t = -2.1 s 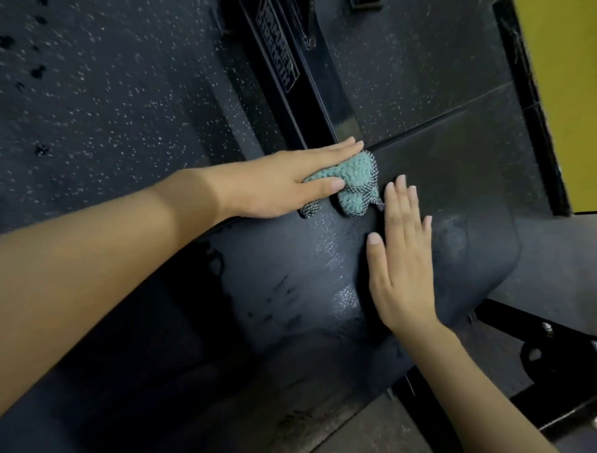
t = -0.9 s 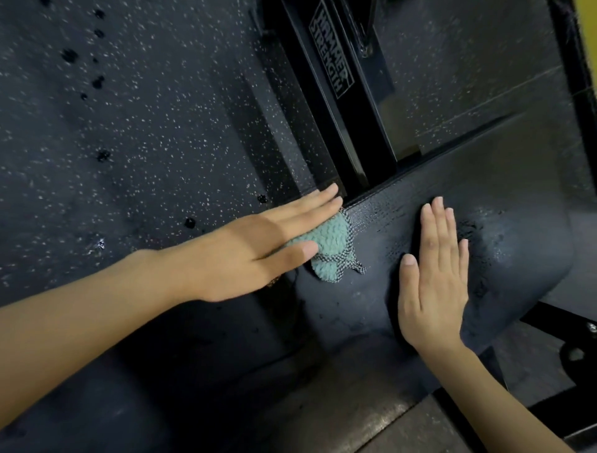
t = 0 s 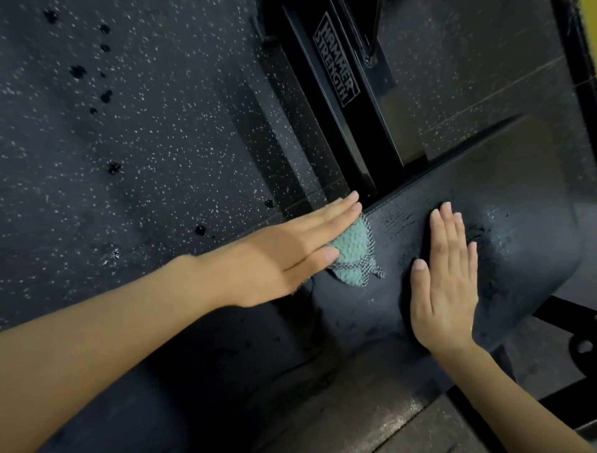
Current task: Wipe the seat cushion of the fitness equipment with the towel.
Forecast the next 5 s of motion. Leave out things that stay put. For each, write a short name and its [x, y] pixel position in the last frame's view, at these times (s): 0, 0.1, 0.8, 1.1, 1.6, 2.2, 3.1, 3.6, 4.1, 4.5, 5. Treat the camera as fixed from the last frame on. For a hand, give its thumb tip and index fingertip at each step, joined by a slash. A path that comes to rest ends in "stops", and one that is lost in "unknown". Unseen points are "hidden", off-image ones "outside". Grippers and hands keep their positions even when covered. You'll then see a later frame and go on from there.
green towel with checkered trim: [350, 248] [340, 254] [329, 260] [363, 238] [356, 246] [303, 273] [285, 276] [307, 266] [247, 294] [287, 273] [266, 283]
left hand: [335, 245]/[357, 201] [329, 251]/[350, 204] [317, 260]/[337, 212] [346, 234]/[364, 189] [339, 243]/[365, 200] [288, 282]/[325, 231] [269, 287]/[299, 228] [290, 275]/[315, 220] [228, 307]/[264, 247] [272, 278]/[297, 225] [250, 292]/[280, 237]
right hand: [424, 255]/[437, 211] [423, 256]/[437, 211] [418, 257]/[434, 212] [418, 255]/[435, 211] [405, 264]/[426, 221] [335, 305]/[366, 264] [339, 297]/[370, 261] stops

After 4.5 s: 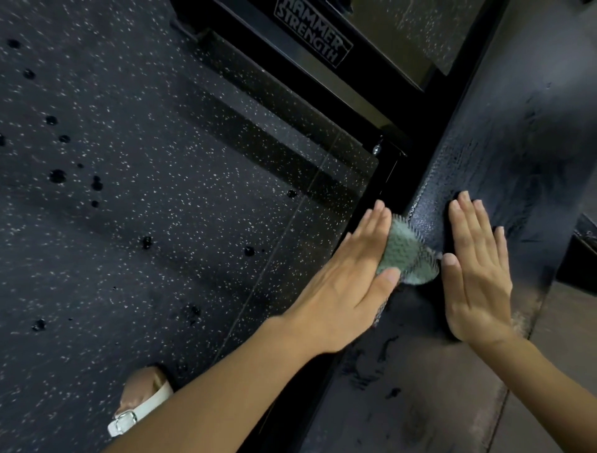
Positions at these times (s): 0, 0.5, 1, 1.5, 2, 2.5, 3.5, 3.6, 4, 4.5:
green towel with checkered trim: [401, 252] [392, 271] [387, 277] [373, 320] [351, 367] [362, 334] [345, 347] [343, 357] [307, 432] [323, 401]
left hand: [391, 263]/[381, 207] [383, 286]/[376, 226] [376, 290]/[369, 235] [360, 336]/[354, 274] [341, 382]/[334, 316] [351, 348]/[342, 284] [334, 367]/[328, 301] [331, 378]/[324, 310] outside/[291, 383] [311, 422]/[309, 351]
right hand: [452, 248]/[458, 201] [450, 248]/[457, 201] [420, 308]/[431, 257] [401, 362]/[410, 309] [401, 360]/[411, 308] [404, 357]/[414, 307] [404, 356]/[414, 304] [404, 356]/[414, 305] [404, 359]/[415, 306] [357, 443]/[377, 388]

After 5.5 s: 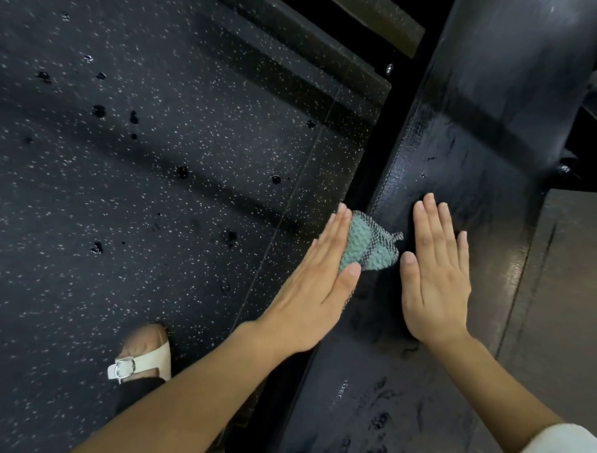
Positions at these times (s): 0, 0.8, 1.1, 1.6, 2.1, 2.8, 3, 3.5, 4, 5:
green towel with checkered trim: [364, 243] [354, 274] [370, 234] [345, 286] [367, 235] [339, 291] [338, 300] [319, 347] [339, 298] [314, 359]
left hand: [355, 259]/[345, 207] [344, 293]/[339, 238] [363, 248]/[352, 196] [333, 316]/[332, 260] [369, 252]/[356, 195] [327, 312]/[328, 261] [329, 322]/[327, 270] [312, 371]/[308, 317] [330, 316]/[326, 267] [304, 379]/[295, 325]
right hand: [410, 247]/[420, 201] [411, 246]/[418, 201] [411, 246]/[419, 200] [411, 245]/[419, 201] [411, 245]/[418, 200] [408, 253]/[421, 205] [398, 273]/[412, 224] [372, 336]/[381, 286] stops

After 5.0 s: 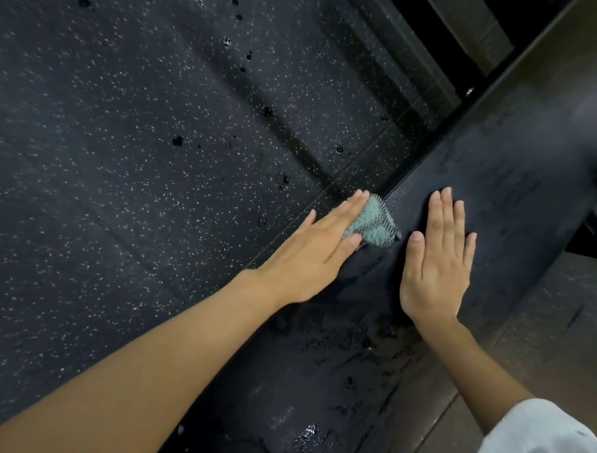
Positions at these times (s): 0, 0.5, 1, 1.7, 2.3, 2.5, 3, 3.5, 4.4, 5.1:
green towel with checkered trim: [368, 221] [341, 248] [307, 285] [298, 292] [334, 259] [307, 284] [257, 334] [257, 337] [210, 381] [235, 355]
left hand: [354, 235]/[362, 189] [326, 267]/[337, 219] [290, 306]/[303, 254] [282, 319]/[297, 263] [318, 277]/[328, 227] [292, 305]/[304, 255] [242, 360]/[256, 304] [241, 352]/[252, 298] [189, 405]/[205, 344] [214, 375]/[229, 322]
right hand: [423, 231]/[441, 192] [423, 235]/[441, 193] [391, 266]/[415, 225] [392, 265]/[415, 225] [391, 265]/[417, 225] [385, 271]/[411, 231] [338, 326]/[360, 281] [311, 353]/[333, 306] [310, 353]/[332, 306] [310, 356]/[328, 305]

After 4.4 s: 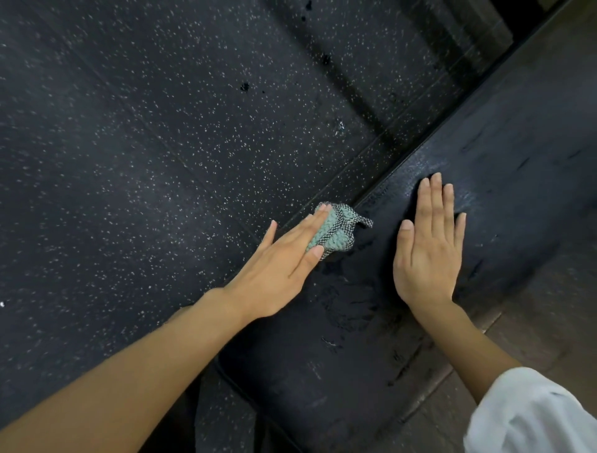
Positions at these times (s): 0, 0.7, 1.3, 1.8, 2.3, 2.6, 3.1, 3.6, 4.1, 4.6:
green towel with checkered trim: [333, 230] [352, 212] [325, 239] [276, 282] [292, 270] [288, 273] [240, 316] [222, 337] [228, 381] [219, 335]
left hand: [319, 245]/[325, 204] [335, 228]/[345, 187] [310, 253]/[320, 213] [260, 304]/[272, 257] [278, 285]/[288, 240] [271, 288]/[280, 245] [227, 337]/[228, 290] [228, 357]/[184, 333] [248, 393]/[197, 388] [226, 351]/[180, 332]
right hand: [412, 218]/[430, 181] [413, 219]/[428, 179] [410, 222]/[426, 181] [359, 260]/[375, 216] [360, 259]/[374, 214] [361, 258]/[374, 212] [360, 260]/[374, 213] [345, 283]/[347, 232] [348, 284]/[343, 235] [347, 286]/[340, 237]

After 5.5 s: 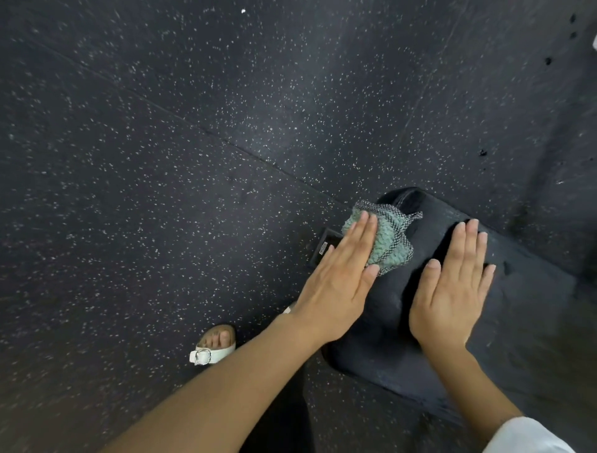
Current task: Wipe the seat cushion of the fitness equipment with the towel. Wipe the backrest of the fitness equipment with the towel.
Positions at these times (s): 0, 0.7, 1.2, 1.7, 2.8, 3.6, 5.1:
green towel with checkered trim: [379, 237] [377, 237] [361, 272] [379, 235] [322, 334] hidden hidden
left hand: [377, 262]/[372, 215] [369, 263]/[368, 219] [357, 296]/[351, 250] [370, 256]/[365, 214] [301, 339]/[319, 321] unknown
right hand: [441, 261]/[467, 225] [441, 260]/[467, 224] [443, 259]/[468, 224] [441, 259]/[467, 223] [398, 305]/[422, 256] unknown

